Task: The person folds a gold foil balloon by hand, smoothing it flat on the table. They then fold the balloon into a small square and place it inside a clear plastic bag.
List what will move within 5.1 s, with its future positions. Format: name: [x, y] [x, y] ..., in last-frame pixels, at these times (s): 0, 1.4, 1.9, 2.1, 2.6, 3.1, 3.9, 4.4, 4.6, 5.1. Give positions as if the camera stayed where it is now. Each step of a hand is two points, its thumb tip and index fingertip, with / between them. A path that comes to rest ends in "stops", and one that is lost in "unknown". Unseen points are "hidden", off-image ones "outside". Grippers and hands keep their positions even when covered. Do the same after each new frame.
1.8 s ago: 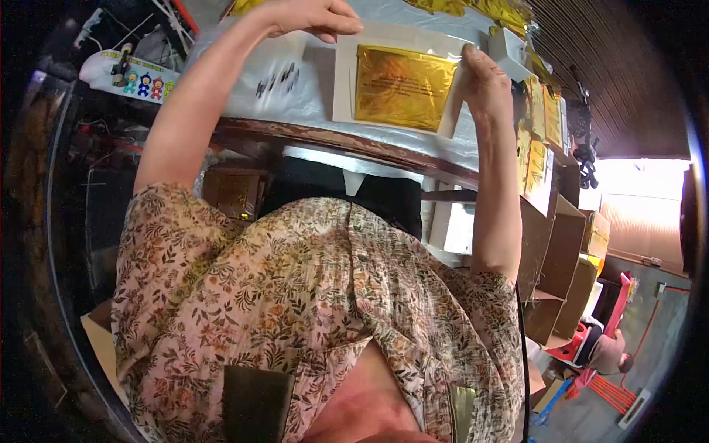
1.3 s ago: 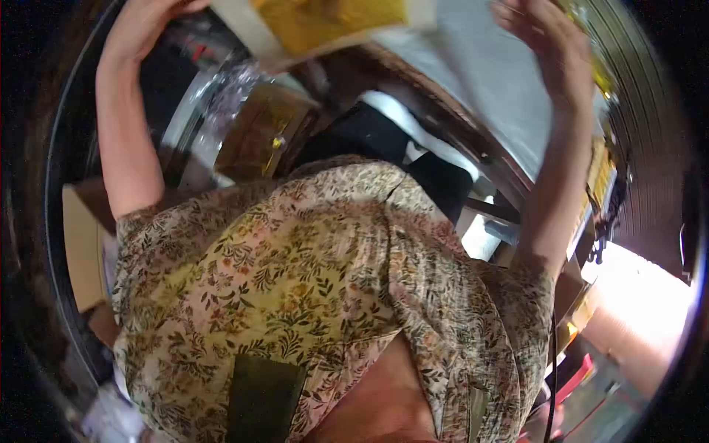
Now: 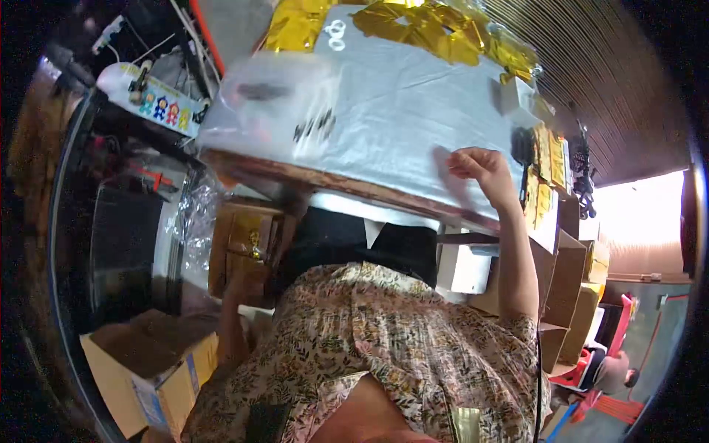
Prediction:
gold foil number 4 balloon: [421, 28] [417, 24] [415, 19] [412, 15] [410, 18] [438, 11] [420, 99] [420, 109] [414, 105] [409, 89]
left hand: [272, 268]/[276, 265] [389, 19]/[383, 19] [397, 21]/[388, 21] [392, 20]/[384, 17] [377, 13]/[387, 7] [411, 20]/[406, 5] [403, 22]/[403, 14] [362, 61]/[364, 50] [299, 35]/[299, 32] [288, 47]/[289, 40]
right hand: [460, 155]/[453, 157] [398, 27]/[401, 25] [390, 24]/[392, 28] [397, 24]/[399, 27] [427, 24]/[424, 24] [451, 29]/[446, 28] [456, 172]/[445, 140] [431, 157]/[432, 124] [429, 158]/[430, 125] [384, 72]/[376, 51]

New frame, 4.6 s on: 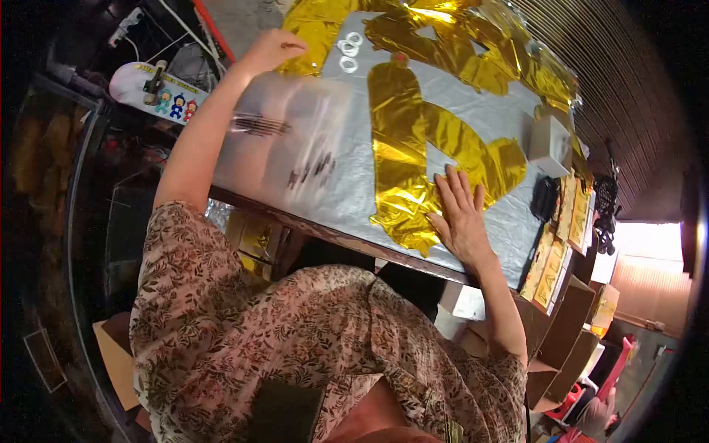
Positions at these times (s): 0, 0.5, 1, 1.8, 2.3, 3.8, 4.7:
gold foil number 4 balloon: [427, 150] [415, 136] stops
long gold foil number balloon: [314, 31] [315, 38] [314, 36] [313, 31] [312, 40] hidden [455, 151]
left hand: [305, 54]/[306, 49] [296, 65]/[298, 55] [295, 64]/[297, 57] [303, 37]/[301, 38] [289, 62]/[289, 58] [382, 46]/[383, 37] [397, 115]/[398, 91]
right hand: [434, 214]/[441, 177] [392, 116]/[387, 87] [318, 66]/[321, 60] [306, 53]/[308, 39] [310, 35]/[317, 46] unknown

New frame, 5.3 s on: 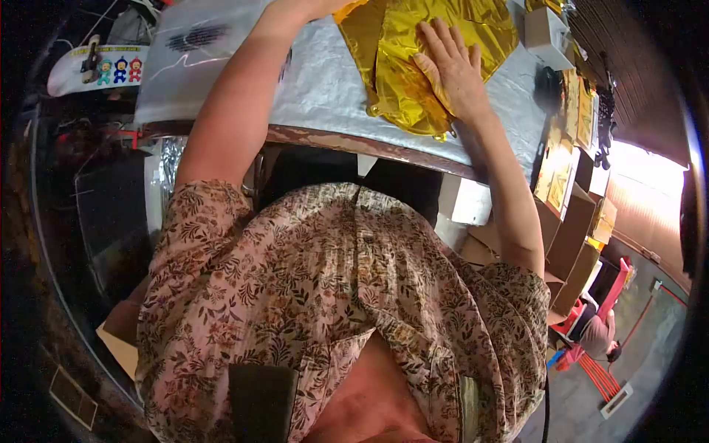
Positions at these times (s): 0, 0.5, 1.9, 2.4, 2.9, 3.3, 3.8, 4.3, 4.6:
left hand: outside [391, 29]/[377, 30] [367, 53]/[369, 17] [367, 49]/[362, 8] [375, 46]/[369, 2] [373, 49]/[365, 7] [368, 47]/[363, 7] [380, 70]/[386, 36] [382, 70]/[390, 37]

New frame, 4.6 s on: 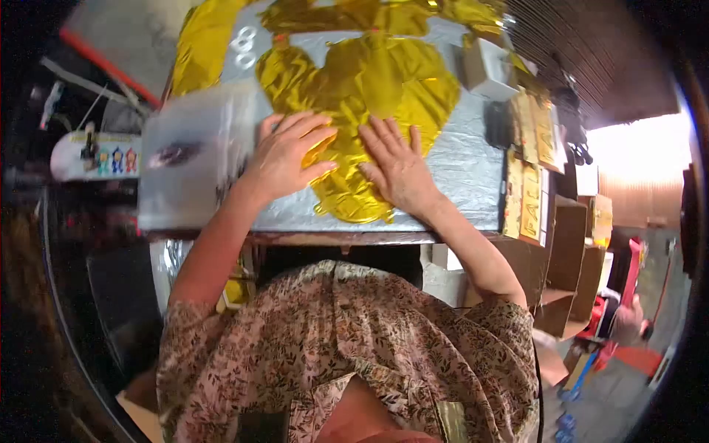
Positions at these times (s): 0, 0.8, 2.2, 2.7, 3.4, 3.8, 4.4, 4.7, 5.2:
wide gold foil balloon with narrow tab: [498, 47] [543, 86] hidden hidden [453, 28] [465, 12] [380, 103] [383, 111] [384, 108]
left hand: [329, 166]/[331, 132] [541, 96]/[536, 88] unknown
right hand: [364, 166]/[366, 126] [558, 163]/[561, 149] unknown

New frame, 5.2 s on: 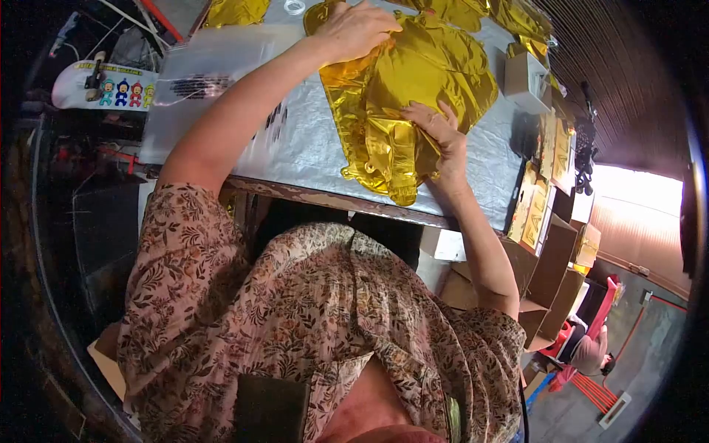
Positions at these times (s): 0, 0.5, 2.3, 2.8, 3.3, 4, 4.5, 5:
gold foil number 4 balloon: [345, 86] [345, 86] [345, 86] [345, 86] [345, 86] [345, 86] [351, 59] [355, 70]
right hand: [409, 138]/[404, 116] [428, 177]/[413, 127] unknown

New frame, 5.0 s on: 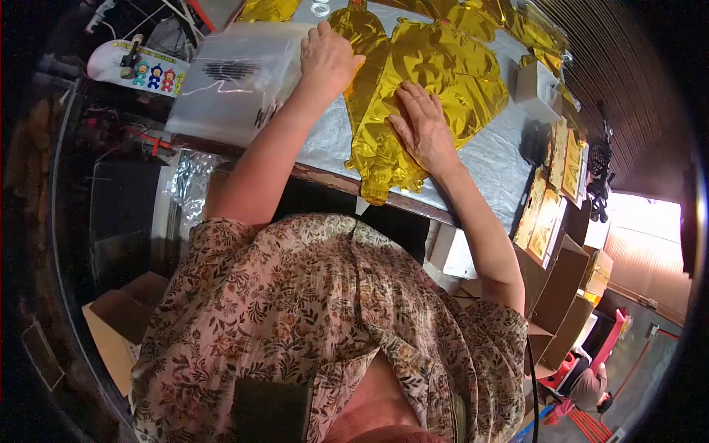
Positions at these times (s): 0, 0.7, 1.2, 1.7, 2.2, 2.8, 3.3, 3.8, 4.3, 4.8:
gold foil number 4 balloon: [366, 61] [372, 64] [393, 99] [412, 77] [413, 79] [402, 86] [397, 95] [395, 99] [390, 103] [393, 106]
wide gold foil balloon with narrow tab: [430, 89] [430, 89] [430, 89] [439, 93] [440, 95] [433, 95] [429, 89] [429, 93] [421, 96] [424, 103]
left hand: [359, 58]/[335, 45] [371, 53]/[350, 30] [421, 53]/[429, 20] [390, 34]/[395, 28] [398, 66]/[402, 54] [391, 59]/[397, 47] [394, 78]/[396, 48] [390, 85]/[397, 49] [396, 90]/[396, 47] [396, 89]/[396, 47]
right hand: [392, 118]/[401, 91] [394, 117]/[404, 89] [395, 118]/[404, 90] [394, 119]/[405, 89] [394, 118]/[404, 88] [386, 122]/[387, 96] [378, 141]/[368, 119] [383, 128]/[378, 98] [366, 171]/[354, 153] [375, 154]/[365, 124]

